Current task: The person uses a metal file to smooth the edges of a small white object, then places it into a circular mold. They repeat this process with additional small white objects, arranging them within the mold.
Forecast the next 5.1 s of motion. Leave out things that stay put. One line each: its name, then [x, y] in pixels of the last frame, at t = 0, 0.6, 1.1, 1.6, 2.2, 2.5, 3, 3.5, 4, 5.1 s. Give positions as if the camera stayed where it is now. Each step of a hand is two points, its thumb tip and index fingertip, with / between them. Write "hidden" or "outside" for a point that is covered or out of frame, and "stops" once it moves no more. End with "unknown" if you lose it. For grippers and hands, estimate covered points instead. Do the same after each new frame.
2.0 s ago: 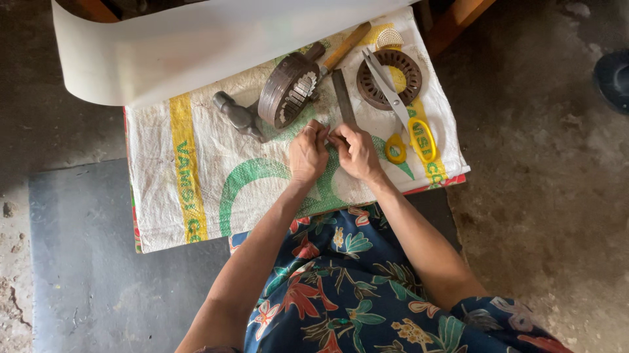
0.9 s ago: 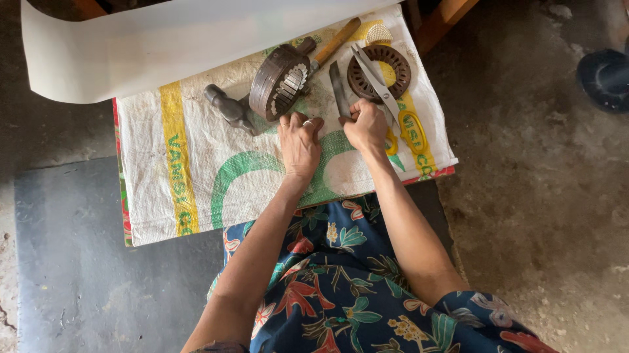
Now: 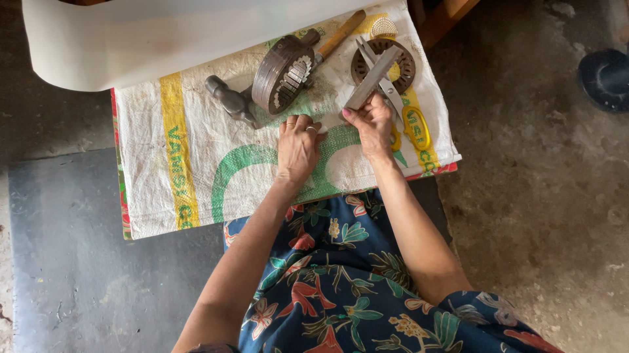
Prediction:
flat metal file: [371, 81] [351, 88] [351, 89] [339, 84] [334, 83] [333, 80] [337, 78] [339, 82] [330, 82] [335, 80]
left hand: [321, 136]/[319, 127] [319, 147]/[320, 128] [321, 148]/[324, 126] [324, 149]/[324, 129] stops
right hand: [345, 110]/[353, 103] [328, 118]/[335, 107] [328, 116]/[335, 107] [320, 116]/[339, 110] [322, 117]/[334, 112] [323, 115]/[334, 109] [324, 110]/[333, 105] [322, 116]/[337, 114] [321, 118]/[331, 111] [324, 110]/[333, 110]

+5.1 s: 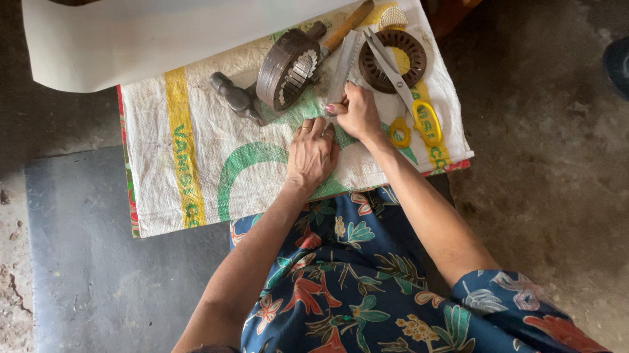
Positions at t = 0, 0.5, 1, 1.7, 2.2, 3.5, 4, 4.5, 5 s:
flat metal file: [342, 72] [348, 97] [337, 112] [334, 122] [334, 126] [375, 84] [374, 83] [373, 83] [351, 80]
left hand: [333, 143]/[329, 131] [316, 139]/[311, 99] [314, 136]/[310, 89] [319, 138]/[305, 92] [318, 131]/[305, 91] [329, 127]/[314, 122] [329, 135]/[313, 132] [319, 131]/[324, 127] [333, 143]/[329, 124]
right hand: [330, 103]/[340, 102] [334, 115]/[333, 116] [337, 118]/[330, 119] [341, 119]/[328, 119] [340, 123]/[334, 121] [343, 105]/[346, 103] [341, 105]/[344, 103] [343, 106]/[344, 104] [330, 115]/[340, 109]

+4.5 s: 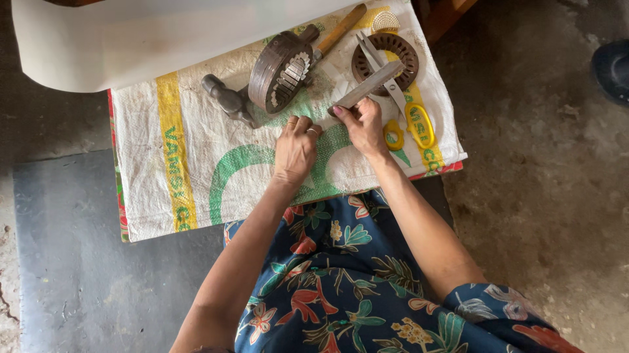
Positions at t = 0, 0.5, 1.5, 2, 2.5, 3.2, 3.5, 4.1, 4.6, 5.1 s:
flat metal file: [366, 87] [344, 84] [334, 83] [335, 82] [347, 78] [331, 86] [329, 88] [337, 88] [337, 90] [370, 75]
left hand: [313, 134]/[317, 131] [326, 146]/[322, 127] [328, 149]/[324, 128] [331, 148]/[325, 131] [331, 146]/[320, 133] [331, 145]/[316, 129] [331, 145]/[317, 128] [326, 145]/[314, 126] [328, 143]/[316, 125] [325, 131]/[301, 115]
right hand: [336, 109]/[338, 108] [324, 118]/[334, 113] [323, 115]/[330, 112] [322, 111]/[336, 113] [327, 109]/[336, 106] [324, 120]/[329, 114] [324, 123]/[332, 118] [325, 121]/[332, 117] [327, 124]/[331, 117] [342, 103]/[345, 101]

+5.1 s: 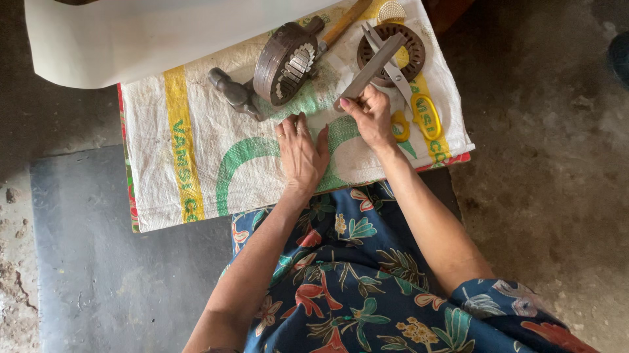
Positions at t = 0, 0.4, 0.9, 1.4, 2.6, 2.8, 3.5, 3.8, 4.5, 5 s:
flat metal file: [371, 72] [365, 72] [367, 73] [371, 71] [363, 73] [364, 74] [343, 80] [342, 80] [341, 77] [363, 75]
left hand: [325, 128]/[301, 112] [327, 128]/[315, 108] [322, 125]/[320, 123] [320, 132]/[319, 116] [317, 121]/[321, 108] [320, 126]/[325, 115] [322, 142]/[327, 123] [324, 144]/[328, 127] [326, 146]/[329, 133] [328, 151]/[328, 134]
right hand: [343, 100]/[346, 98] [338, 102]/[343, 99] [340, 103]/[343, 99] [343, 101]/[347, 96] [337, 106]/[341, 103] [337, 105]/[341, 100] [327, 114]/[340, 111] [328, 113]/[339, 112] [328, 108]/[337, 106] [339, 104]/[345, 103]

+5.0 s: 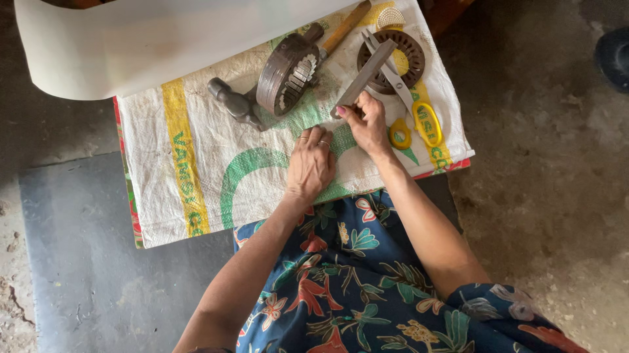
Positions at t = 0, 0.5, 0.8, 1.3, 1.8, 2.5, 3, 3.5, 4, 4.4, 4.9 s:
flat metal file: [364, 77] [353, 85] [360, 89] [362, 89] [359, 77] [369, 77] [362, 80] stops
left hand: [328, 152]/[328, 135] [336, 153]/[335, 134] [341, 155]/[339, 136] [341, 155]/[340, 136] [335, 143]/[333, 124] [306, 135]/[303, 104] [310, 136]/[306, 107] [324, 126]/[322, 120] [319, 118]/[318, 114] stops
right hand: [339, 106]/[345, 104] [338, 118]/[343, 111] [343, 120]/[347, 113] [346, 121]/[347, 115] [341, 111]/[346, 105] [359, 111]/[365, 88] [340, 121]/[331, 105] [337, 118]/[335, 115] [328, 126]/[329, 107] [331, 125]/[329, 111] [334, 125]/[328, 112]

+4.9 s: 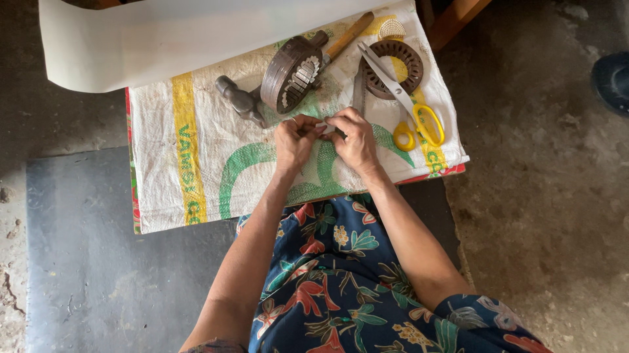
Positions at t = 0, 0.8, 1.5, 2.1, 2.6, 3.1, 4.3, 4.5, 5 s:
small white plastic piece: [325, 126] [323, 124] [322, 125] [315, 119] [309, 85] [308, 86] [307, 86] [307, 83] [304, 89]
left hand: [321, 128]/[320, 124] [322, 127]/[320, 120] [318, 121]/[315, 124] [312, 116]/[313, 119] [309, 116]/[308, 119] [311, 118]/[309, 120] [298, 97]/[246, 80] [287, 79]/[268, 72] [276, 40]/[280, 42]
right hand: [332, 132]/[326, 119] [326, 129]/[324, 127] [320, 132]/[321, 126] [317, 126]/[316, 124] [319, 90]/[316, 88] [322, 87]/[315, 86] [315, 86]/[312, 84] [315, 88]/[312, 86] [313, 91]/[311, 91]

